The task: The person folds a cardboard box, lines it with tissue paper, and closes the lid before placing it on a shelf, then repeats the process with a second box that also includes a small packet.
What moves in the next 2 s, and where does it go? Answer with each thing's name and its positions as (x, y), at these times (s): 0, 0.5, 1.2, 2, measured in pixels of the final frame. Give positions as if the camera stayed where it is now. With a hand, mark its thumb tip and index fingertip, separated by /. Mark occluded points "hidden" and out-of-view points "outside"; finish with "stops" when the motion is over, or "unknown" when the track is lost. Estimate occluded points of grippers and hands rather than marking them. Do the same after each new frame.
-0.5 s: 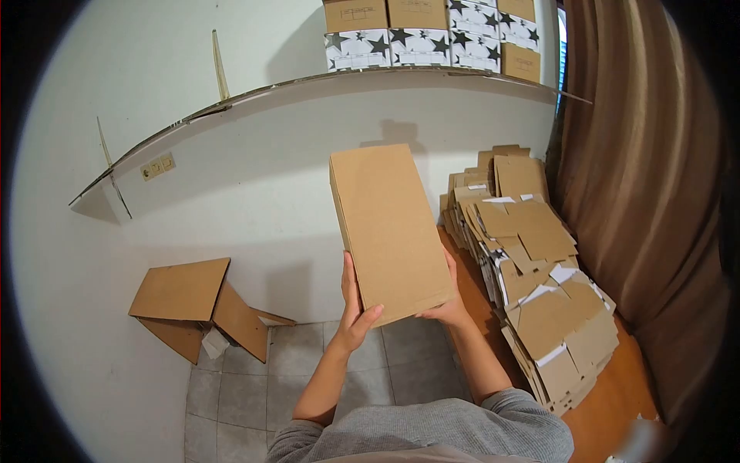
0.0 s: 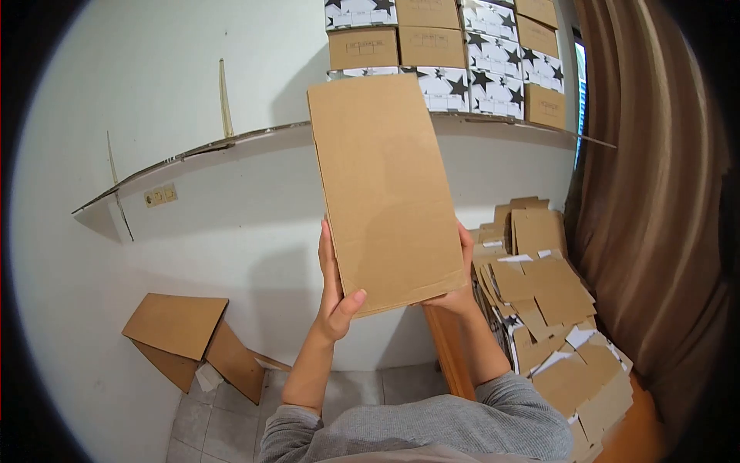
plain brown cardboard shoe box: (386, 194) (357, 81) outside outside
left hand: (364, 292)/(326, 222) (321, 144)/(304, 97) outside outside
right hand: (405, 308)/(451, 217) (369, 169)/(418, 99) outside outside

